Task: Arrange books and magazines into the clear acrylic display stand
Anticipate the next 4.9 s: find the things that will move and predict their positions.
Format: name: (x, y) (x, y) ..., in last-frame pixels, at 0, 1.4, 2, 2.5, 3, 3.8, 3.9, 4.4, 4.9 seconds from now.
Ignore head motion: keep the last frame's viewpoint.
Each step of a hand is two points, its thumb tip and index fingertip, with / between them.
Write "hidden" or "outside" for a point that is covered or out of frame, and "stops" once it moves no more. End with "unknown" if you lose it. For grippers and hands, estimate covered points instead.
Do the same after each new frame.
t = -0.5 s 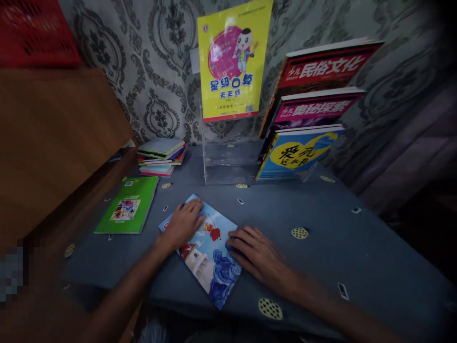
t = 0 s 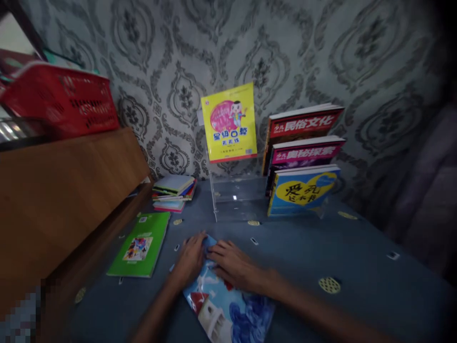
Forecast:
light blue fairy tale book: (225, 295) (213, 282) (215, 262) (212, 275) (209, 280) (215, 281) stops
left hand: (201, 247)/(207, 235) (281, 336)/(281, 300) unknown
right hand: (214, 270)/(207, 265) (206, 240)/(198, 233) (222, 242)/(216, 236) (231, 248)/(225, 238) (239, 291)/(230, 284) (239, 298)/(230, 290) (237, 297)/(227, 284) (222, 258)/(220, 236) (239, 335)/(225, 261)

